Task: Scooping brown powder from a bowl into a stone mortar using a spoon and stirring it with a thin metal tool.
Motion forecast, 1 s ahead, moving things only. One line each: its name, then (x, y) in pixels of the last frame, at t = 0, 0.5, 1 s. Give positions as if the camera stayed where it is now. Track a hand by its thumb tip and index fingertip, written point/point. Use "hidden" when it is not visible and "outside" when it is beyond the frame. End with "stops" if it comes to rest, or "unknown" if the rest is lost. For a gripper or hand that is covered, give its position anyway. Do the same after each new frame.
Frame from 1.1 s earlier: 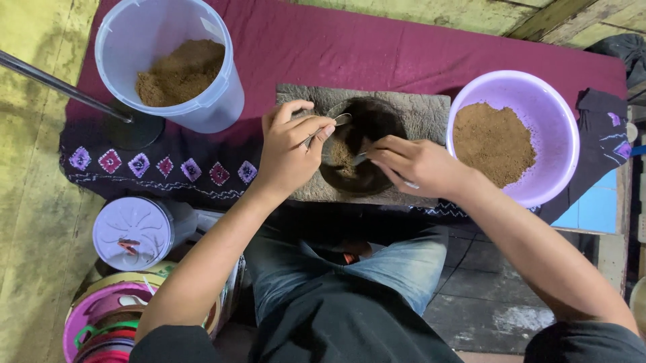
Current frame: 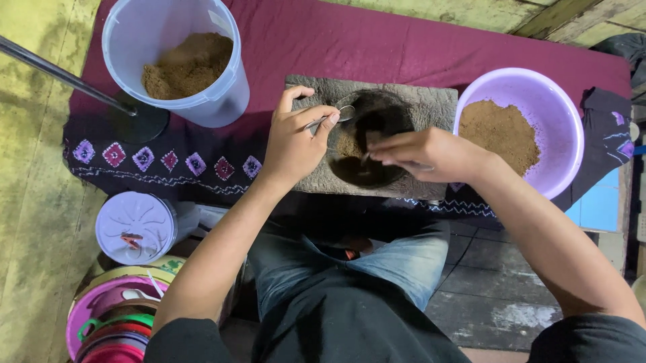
metal spoon: (390, 159) (396, 133) (399, 139)
right hand: (391, 159)/(373, 162) (411, 132)/(406, 130) (418, 170)/(415, 145)

